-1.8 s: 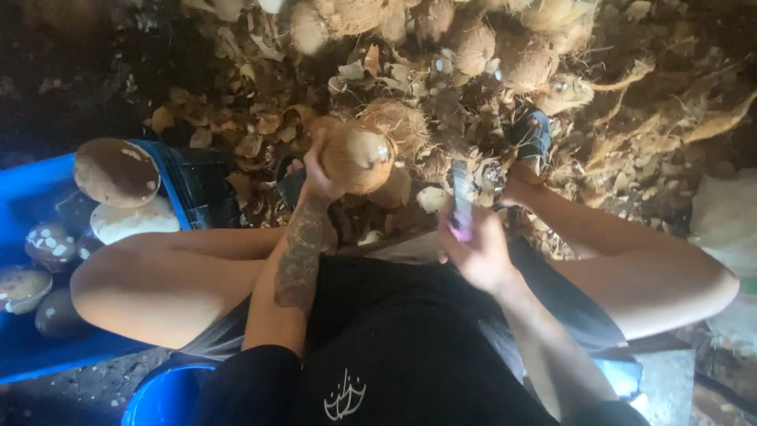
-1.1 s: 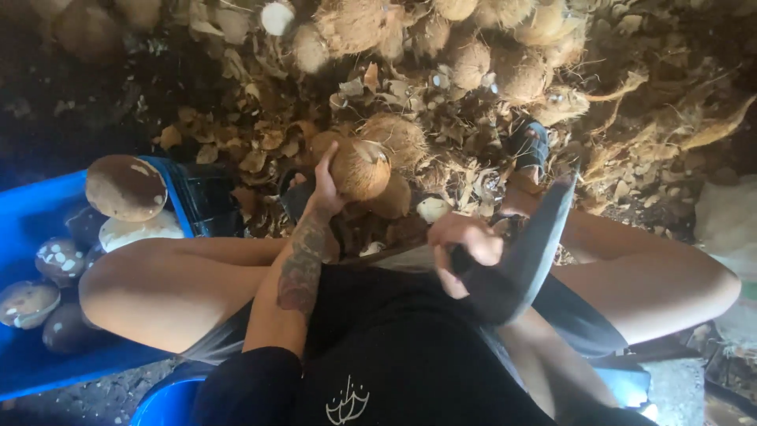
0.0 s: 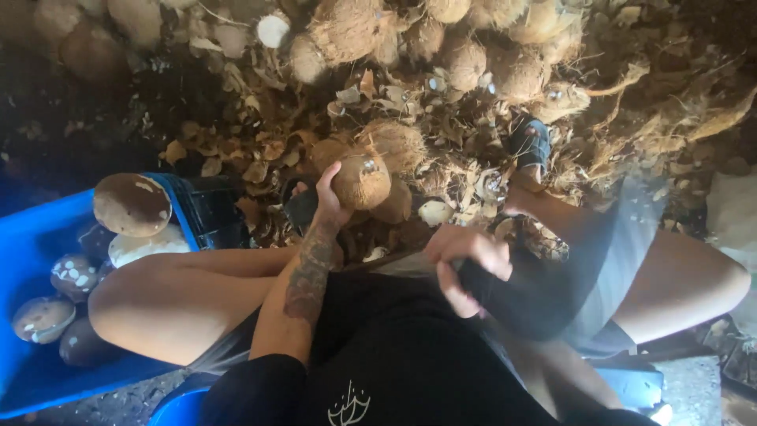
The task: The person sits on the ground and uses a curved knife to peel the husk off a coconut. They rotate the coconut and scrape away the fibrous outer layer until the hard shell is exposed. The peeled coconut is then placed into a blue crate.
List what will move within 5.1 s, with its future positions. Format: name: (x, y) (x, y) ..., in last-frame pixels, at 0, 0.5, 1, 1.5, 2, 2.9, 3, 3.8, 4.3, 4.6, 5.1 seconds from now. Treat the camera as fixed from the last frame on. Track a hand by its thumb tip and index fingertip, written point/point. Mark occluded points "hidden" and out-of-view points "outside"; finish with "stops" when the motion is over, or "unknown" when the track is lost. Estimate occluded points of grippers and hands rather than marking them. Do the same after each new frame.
brown coconut: (361, 180) (360, 167) (363, 167) (361, 178) (356, 175) (354, 177) (349, 166) (357, 179) (349, 163) stops
curved knife: (574, 284) (394, 197) (417, 190) (580, 337) (512, 194) (446, 231) (438, 196) (583, 358) (545, 229) (420, 226) (397, 209)
left hand: (337, 159)/(355, 155) (341, 148)/(359, 145) (337, 152)/(358, 145) (334, 155)/(357, 154) (324, 152)/(354, 148) (318, 152)/(344, 148) (312, 148)/(339, 143) (325, 154)/(352, 151) (312, 141)/(339, 133) (315, 143)/(338, 135) (311, 153)/(339, 144)
right hand: (425, 254)/(424, 252) (409, 261)/(414, 261) (390, 247)/(396, 249) (435, 255)/(436, 252) (437, 252)/(434, 259) (435, 249)/(438, 258) (440, 250)/(440, 256) (441, 281)/(441, 278) (444, 263)/(446, 266) (421, 253)/(423, 265) (414, 255)/(416, 247)

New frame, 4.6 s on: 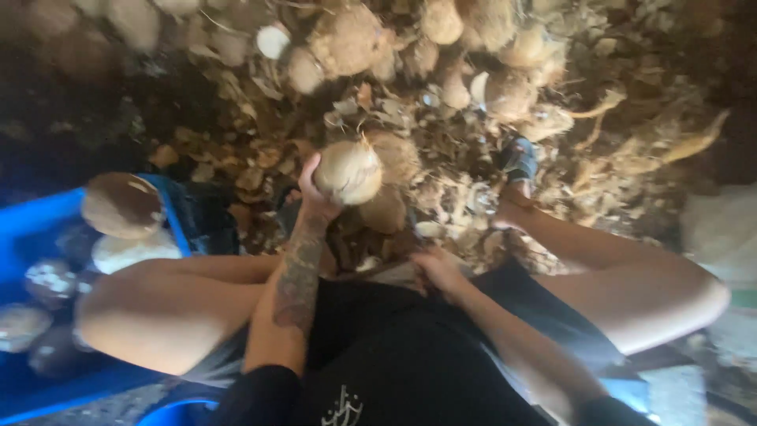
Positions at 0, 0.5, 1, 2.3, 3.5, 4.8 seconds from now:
brown coconut: (348, 173) (344, 169) (339, 165) (357, 152) (344, 160) (348, 160)
curved knife: (414, 231) (393, 213) (527, 195) (412, 187) (399, 205) (480, 195)
left hand: (311, 147)/(334, 140) (307, 157)/(334, 149) (309, 151)/(329, 141) (336, 138)/(341, 126) (306, 146)/(343, 148) (312, 138)/(342, 135)
right hand: (415, 257)/(417, 269) (409, 259)/(411, 251) (427, 244)/(429, 234) (391, 261)/(399, 269) (413, 257)/(418, 258) (424, 246)/(422, 244)

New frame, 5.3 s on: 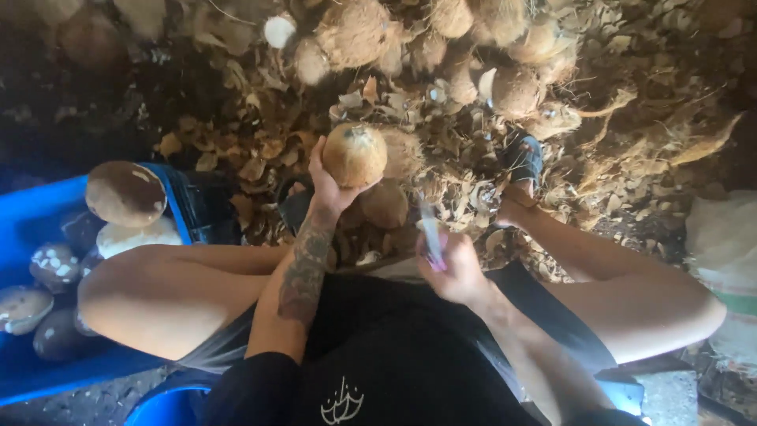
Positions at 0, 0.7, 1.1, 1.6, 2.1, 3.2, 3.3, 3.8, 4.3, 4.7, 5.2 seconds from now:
brown coconut: (355, 155) (361, 168) (356, 155) (369, 171) (365, 172) (355, 166) (359, 168) (351, 159) (353, 153) (360, 164) (360, 162)
curved knife: (429, 228) (476, 201) (430, 194) (426, 212) (495, 251) (560, 228) (537, 268) (550, 273) (481, 207) (414, 216) (414, 223)
left hand: (318, 136)/(351, 136) (328, 142)/(361, 144) (323, 131)/(354, 128) (346, 140)/(367, 144) (346, 148)/(362, 151) (331, 148)/(347, 141) (333, 150)/(351, 145) (323, 142)/(339, 135) (322, 140)/(338, 134) (327, 142)/(350, 137) (325, 149)/(348, 143)
right hand: (417, 253)/(417, 253) (420, 278)/(420, 275) (432, 252)/(431, 259) (424, 244)/(426, 245) (416, 253)/(417, 249) (444, 247)/(445, 246) (430, 247)/(433, 243) (424, 257)/(425, 252) (426, 262)/(429, 257) (416, 257)/(421, 272) (411, 253)/(419, 260)

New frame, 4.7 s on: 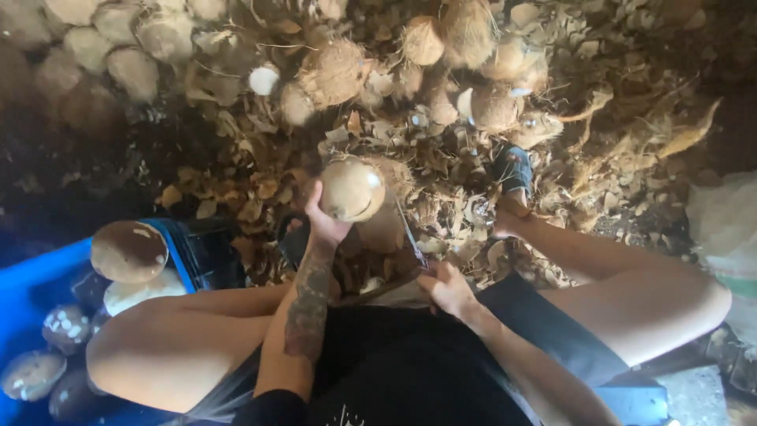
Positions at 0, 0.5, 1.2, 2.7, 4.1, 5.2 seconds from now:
curved knife: (409, 234) (411, 241) (399, 218) (579, 305) (415, 260) (385, 221)
left hand: (317, 172)/(340, 164) (317, 178)/(339, 170) (332, 175)/(354, 173) (326, 176)/(350, 177) (302, 174)/(328, 168) (326, 167)/(345, 172)
right hand: (416, 275)/(422, 290) (411, 272)/(420, 277) (415, 275)/(417, 274) (430, 278)/(435, 280) (411, 266)/(414, 269) (414, 257)/(414, 247)

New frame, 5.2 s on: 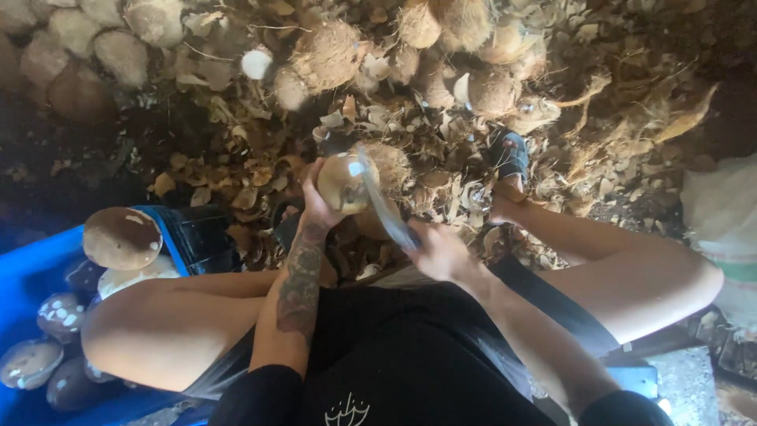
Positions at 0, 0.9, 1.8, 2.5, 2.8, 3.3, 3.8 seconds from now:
brown coconut: (348, 182) (357, 182) (339, 165) (344, 172) (343, 174) (348, 189) (352, 189)
curved knife: (384, 211) (397, 214) (433, 204) (427, 195) (412, 228) (456, 205) (420, 218)
left hand: (325, 157)/(344, 162) (328, 167)/(349, 159) (309, 148)/(329, 143) (304, 156)/(333, 151) (314, 152)/(332, 152) (324, 163)/(338, 164) (316, 167)/(342, 162)
right hand: (413, 247)/(413, 237) (398, 261)/(402, 262) (426, 246)/(426, 256) (418, 268)/(424, 262) (413, 259)/(414, 258) (427, 254)/(419, 256) (414, 260)/(415, 260)

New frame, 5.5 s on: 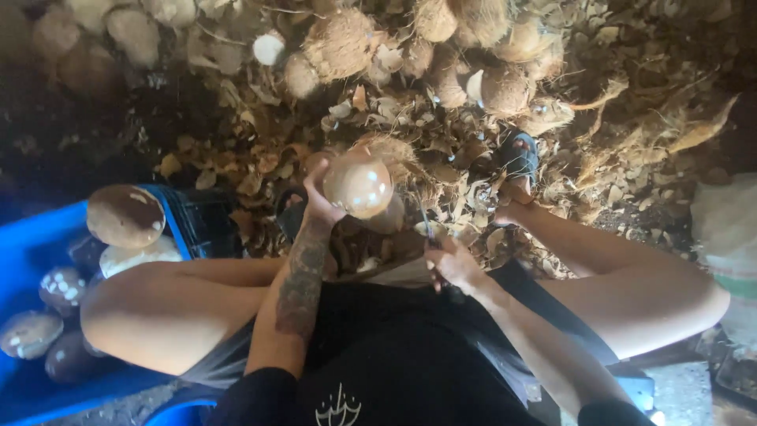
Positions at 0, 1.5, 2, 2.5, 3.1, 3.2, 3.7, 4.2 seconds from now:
brown coconut: (357, 186) (351, 180) (349, 167) (355, 184) (360, 179) (360, 176) (350, 176) (356, 170)
curved knife: (426, 222) (576, 324) (437, 199) (394, 208) (395, 220) (394, 221) (396, 211) (405, 216)
left hand: (354, 200)/(332, 157) (330, 160)/(346, 159) (318, 155)/(346, 149) (324, 158)/(349, 160) (343, 144)/(363, 145) (334, 144)/(356, 148) (318, 148)/(350, 153) (324, 152)/(356, 154)
right hand: (428, 259)/(429, 270) (431, 280)/(433, 276) (404, 266)/(399, 267) (399, 255)/(398, 249) (401, 294)/(400, 291) (403, 294)/(402, 292) (410, 259)/(406, 253) (421, 249)/(419, 247)

